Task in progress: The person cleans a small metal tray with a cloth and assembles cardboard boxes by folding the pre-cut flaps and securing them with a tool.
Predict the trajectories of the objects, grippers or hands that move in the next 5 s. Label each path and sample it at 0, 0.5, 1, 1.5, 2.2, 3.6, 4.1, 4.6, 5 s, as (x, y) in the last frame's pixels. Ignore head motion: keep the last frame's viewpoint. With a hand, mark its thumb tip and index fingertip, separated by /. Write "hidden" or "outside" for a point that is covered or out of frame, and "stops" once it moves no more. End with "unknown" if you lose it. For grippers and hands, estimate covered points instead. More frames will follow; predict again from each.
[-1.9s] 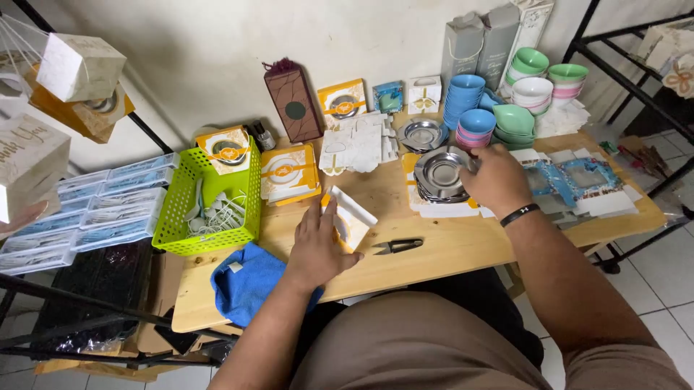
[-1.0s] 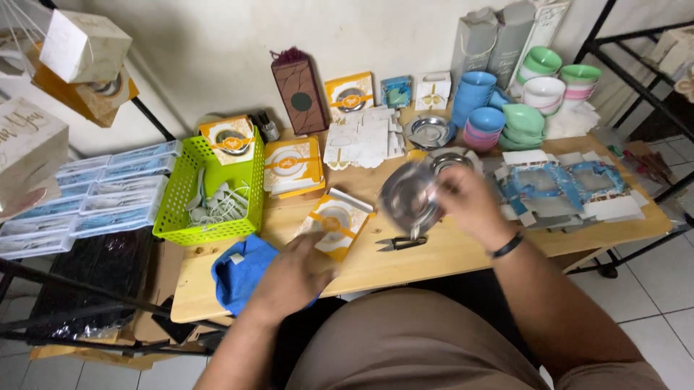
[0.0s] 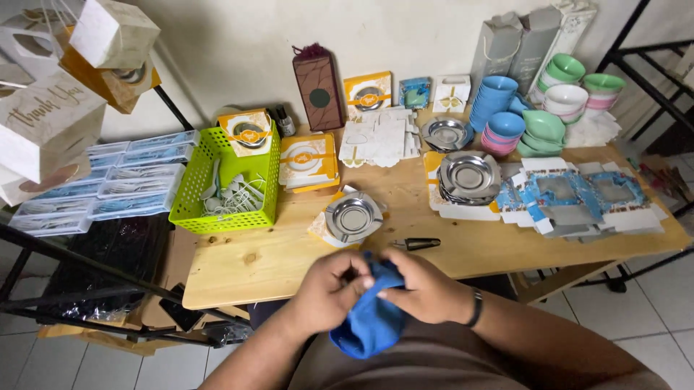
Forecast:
small steel tray: (354, 218) (357, 219) (383, 229) (396, 256) (384, 251) (384, 221) (361, 235) (377, 217) (366, 206)
blue cloth: (370, 312) (396, 320) (409, 270) (390, 304) (397, 280) (426, 214) (410, 206) (418, 231) (401, 214)
left hand: (374, 278)/(365, 282) (342, 212)/(334, 205) (356, 230)/(350, 238) (391, 289)/(416, 255) (391, 269)/(396, 230) (385, 230)/(382, 220) (344, 220)/(383, 223) (356, 224)/(382, 199) (328, 209)/(386, 193)
right hand: (379, 291)/(375, 263) (420, 315)/(411, 301) (416, 248)/(414, 225) (396, 284)/(394, 268) (420, 261)/(399, 244) (410, 203)/(429, 180) (376, 250)/(360, 242) (383, 263)/(369, 248) (382, 255)/(370, 253)

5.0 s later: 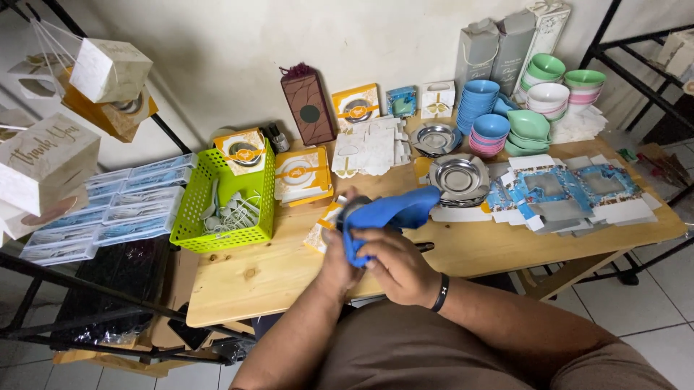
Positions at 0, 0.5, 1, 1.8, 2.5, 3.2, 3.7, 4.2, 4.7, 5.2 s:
small steel tray: (354, 212) (347, 216) (341, 220) (378, 218) (443, 201) (451, 207) (446, 208) (441, 217) (415, 162) (412, 167)
orange and white window box: (325, 227) (325, 227) (325, 227) (325, 227) (325, 227) (325, 227) (325, 227) (295, 212) (283, 197) (268, 175)
blue cloth: (386, 218) (388, 212) (384, 246) (412, 233) (411, 245) (305, 256) (275, 258) stops
left hand: (317, 218)/(373, 199) (342, 205)/(379, 200) (324, 220)/(330, 177) (397, 221)/(367, 190) (394, 262)/(392, 228) (272, 246)/(282, 234) (369, 254)/(330, 207) (374, 247)/(346, 199) (373, 243)/(348, 194) (370, 232)/(344, 181)
right hand: (371, 259)/(361, 257) (381, 245)/(368, 228) (397, 236)/(388, 227) (383, 250)/(373, 227) (453, 203)/(441, 206) (465, 208)/(458, 195) (466, 210)/(456, 203) (454, 229)/(449, 215) (432, 167)/(418, 159) (420, 185)/(420, 171)

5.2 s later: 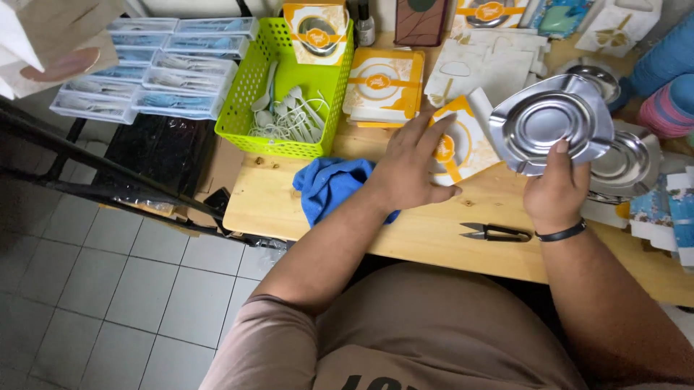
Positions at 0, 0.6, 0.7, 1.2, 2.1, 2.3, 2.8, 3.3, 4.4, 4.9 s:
small steel tray: (551, 126) (545, 130) (512, 148) (542, 138) (454, 149) (470, 161) (464, 176) (469, 182) stops
orange and white window box: (461, 141) (521, 146) (512, 145) (545, 157) (566, 152) (558, 164) (524, 183) (556, 205) (538, 203) (549, 207)
left hand: (455, 193)/(449, 119) (446, 191)/(461, 125) (445, 189)/(458, 126) (446, 192)/(465, 132) (466, 193)/(458, 119) (454, 168)/(436, 107) (431, 156)/(423, 133) (439, 164)/(453, 140) (430, 155)/(428, 134) (435, 154)/(439, 147)
right hand: (550, 154)/(562, 136) (550, 139)/(565, 125) (539, 144)/(557, 131) (577, 139)/(590, 123) (480, 172)/(504, 127) (507, 160)/(549, 115) (502, 161)/(517, 135) (510, 165)/(508, 145) (510, 162)/(505, 152) (509, 159)/(504, 151)

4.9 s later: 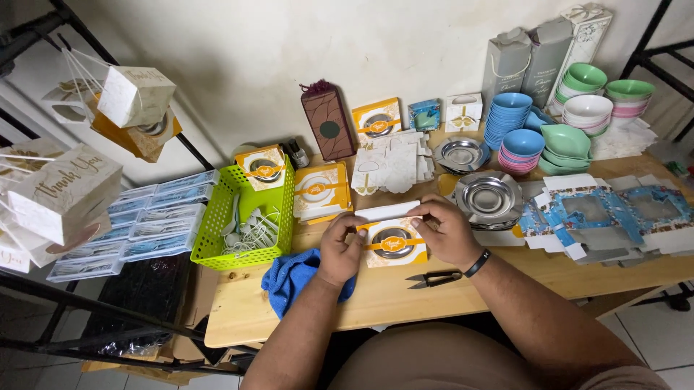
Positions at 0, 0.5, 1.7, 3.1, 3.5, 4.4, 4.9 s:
small steel tray: (393, 243) (392, 243) (396, 248) (394, 245) (394, 242) (400, 236) (400, 231)
left hand: (364, 228)/(364, 222) (362, 228)/(354, 209) (365, 230)/(368, 224) (372, 230)/(374, 227) (367, 226)/(370, 223) (379, 242)/(360, 201) (394, 271)/(373, 213)
right hand: (414, 217)/(408, 212) (423, 216)/(413, 204) (413, 221)/(407, 221) (408, 224)/(398, 221) (415, 219)/(407, 215) (425, 209)/(423, 202) (432, 205)/(422, 196)

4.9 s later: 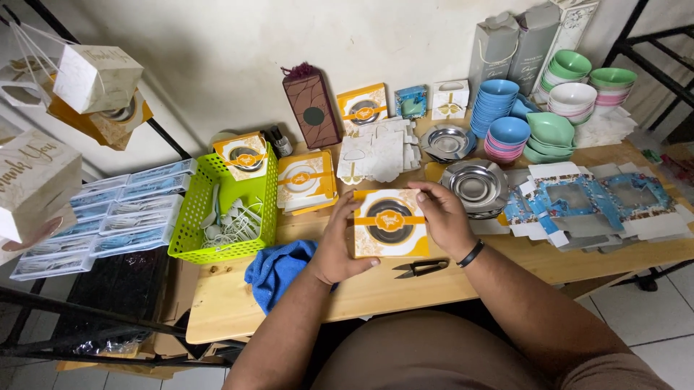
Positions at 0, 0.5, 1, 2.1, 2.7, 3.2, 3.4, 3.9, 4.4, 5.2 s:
small steel tray: (388, 221) (376, 209) (382, 231) (380, 187) (375, 179) (380, 186) (379, 187) hidden hidden hidden
orange and white window box: (389, 222) (377, 211) (381, 230) (380, 186) (379, 184) (381, 186) (380, 186) (368, 201) (374, 205) (377, 205)
left hand: (382, 262)/(360, 203) (372, 250)/(345, 198) (361, 224)/(353, 196) (361, 215)/(362, 205) (415, 224)/(397, 181) (367, 205)/(340, 172) (378, 214)/(347, 173) (365, 206)/(365, 187) (373, 213)/(355, 187) (342, 203)/(340, 183)
right hand: (420, 194)/(410, 185) (399, 248)/(400, 178) (403, 217)/(400, 186) (405, 202)/(398, 195) (409, 203)/(402, 195) (405, 201)/(398, 195) (402, 206)/(399, 196) (381, 242)/(365, 211) (400, 213)/(400, 180) (402, 209)/(402, 180)

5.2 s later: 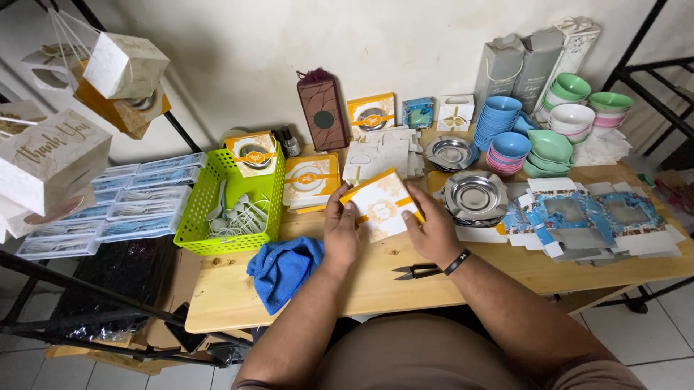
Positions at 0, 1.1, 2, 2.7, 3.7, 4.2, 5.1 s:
small steel tray: hidden hidden hidden hidden (412, 314) (403, 277) (401, 273)
orange and white window box: (382, 206) (367, 217) (369, 220) (378, 234) (408, 313) (405, 277) (399, 267)
black thread snips: (418, 271) (418, 271) (418, 268) (440, 243) (455, 264) (447, 251) (441, 253)
left hand: (348, 202)/(347, 183) (355, 208)/(344, 189) (369, 221)/(355, 191) (391, 239)/(375, 203) (387, 310)/(404, 276) (378, 256)/(380, 257) (386, 254)/(389, 248)
right hand: (405, 211)/(407, 182) (386, 243)/(381, 211) (434, 272)/(432, 268) (433, 246)/(429, 253) (427, 281)/(424, 268) (421, 253)/(424, 255) (415, 251)/(413, 250)

